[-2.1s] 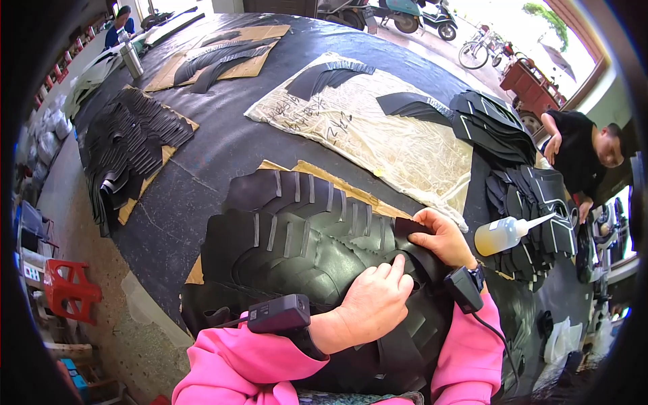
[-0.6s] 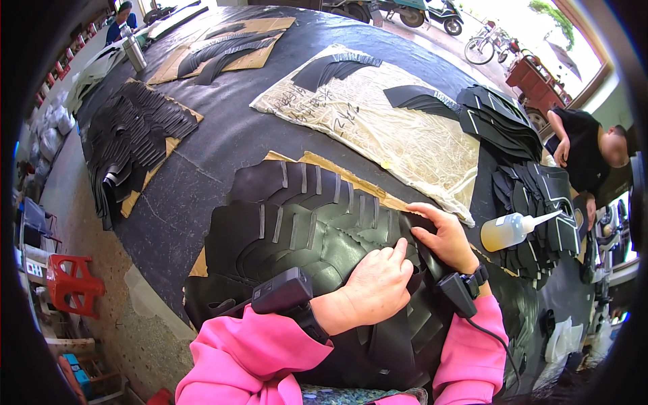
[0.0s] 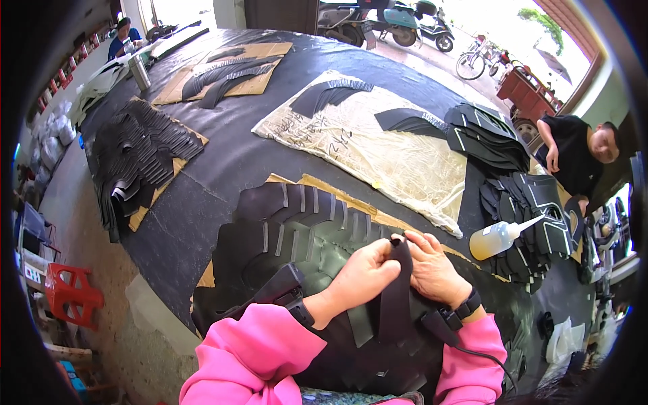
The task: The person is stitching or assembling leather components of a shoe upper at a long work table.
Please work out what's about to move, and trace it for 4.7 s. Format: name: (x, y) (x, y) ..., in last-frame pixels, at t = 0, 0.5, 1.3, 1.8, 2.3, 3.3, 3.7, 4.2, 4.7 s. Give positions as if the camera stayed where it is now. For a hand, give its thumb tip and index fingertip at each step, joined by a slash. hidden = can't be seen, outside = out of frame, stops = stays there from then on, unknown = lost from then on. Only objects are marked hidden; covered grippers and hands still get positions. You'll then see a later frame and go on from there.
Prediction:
black leather strip: hidden (412, 286) (418, 263) (406, 269) (404, 268) (402, 266) (402, 268) hidden hidden
black leather strip: (396, 294) (397, 301) (403, 331) (383, 344) (383, 341) (358, 342) (357, 341) (365, 315) (376, 301)
left hand: (398, 261)/(403, 257) (410, 267)/(417, 256) (399, 325)/(399, 315) (377, 307)/(378, 298) (376, 300)/(375, 284) (375, 293)/(372, 280) (375, 292)/(372, 280) (382, 279)/(382, 266) (402, 275)/(389, 267)
right hand: (402, 270)/(395, 249) (403, 296)/(420, 255) (419, 239)/(420, 230) (391, 247)/(395, 233) (391, 248)/(395, 233) (394, 238)/(403, 236) (394, 237)/(402, 234) (393, 246)/(382, 229) (400, 256)/(404, 246)

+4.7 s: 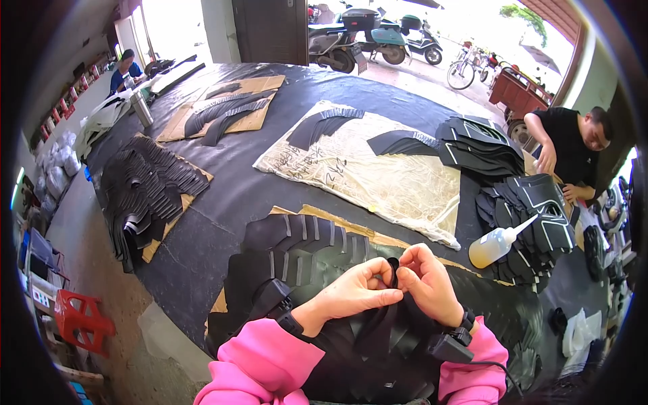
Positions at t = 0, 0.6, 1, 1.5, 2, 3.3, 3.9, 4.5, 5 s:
black leather strip: (398, 304) (401, 308) (409, 309) (431, 287) (400, 272) (398, 274) (394, 272) stops
black leather strip: (379, 316) (379, 318) (364, 318) (359, 299) (341, 338) (347, 351) (342, 347) (340, 343) (341, 339)
left hand: (400, 290)/(388, 284) (397, 283)/(390, 280) (391, 270)/(387, 275) (366, 245)/(365, 255) (379, 309)/(370, 302) (371, 300)/(368, 291) (374, 293)/(369, 288) stops
right hand: (399, 272)/(401, 263) (400, 276)/(402, 259) (402, 271)/(404, 265) (437, 247)/(439, 247) (381, 250)/(376, 232) (382, 256)/(378, 240) (380, 246)/(385, 241) (374, 242)/(384, 242) (366, 237)/(383, 239)

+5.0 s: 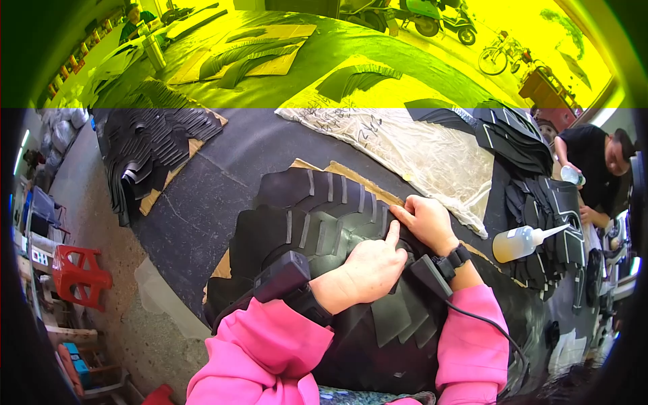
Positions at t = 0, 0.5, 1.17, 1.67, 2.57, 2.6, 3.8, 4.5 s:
black leather strip: (352, 319) (420, 298) (451, 281) (413, 256) (408, 252) (409, 252) (410, 253) (407, 267)
left hand: (396, 269)/(388, 262) (425, 266)/(426, 260) (434, 315)/(448, 267) (377, 274)/(376, 264) (376, 279)/(377, 262) (376, 279)/(377, 262) (392, 276)/(380, 250) (388, 278)/(381, 252)
right hand: (393, 209)/(409, 213) (450, 258)/(454, 248) (454, 239)/(453, 229) (402, 224)/(406, 218) (397, 221)/(404, 218) (398, 220)/(405, 218) (393, 218)/(396, 211) (400, 236)/(384, 218)

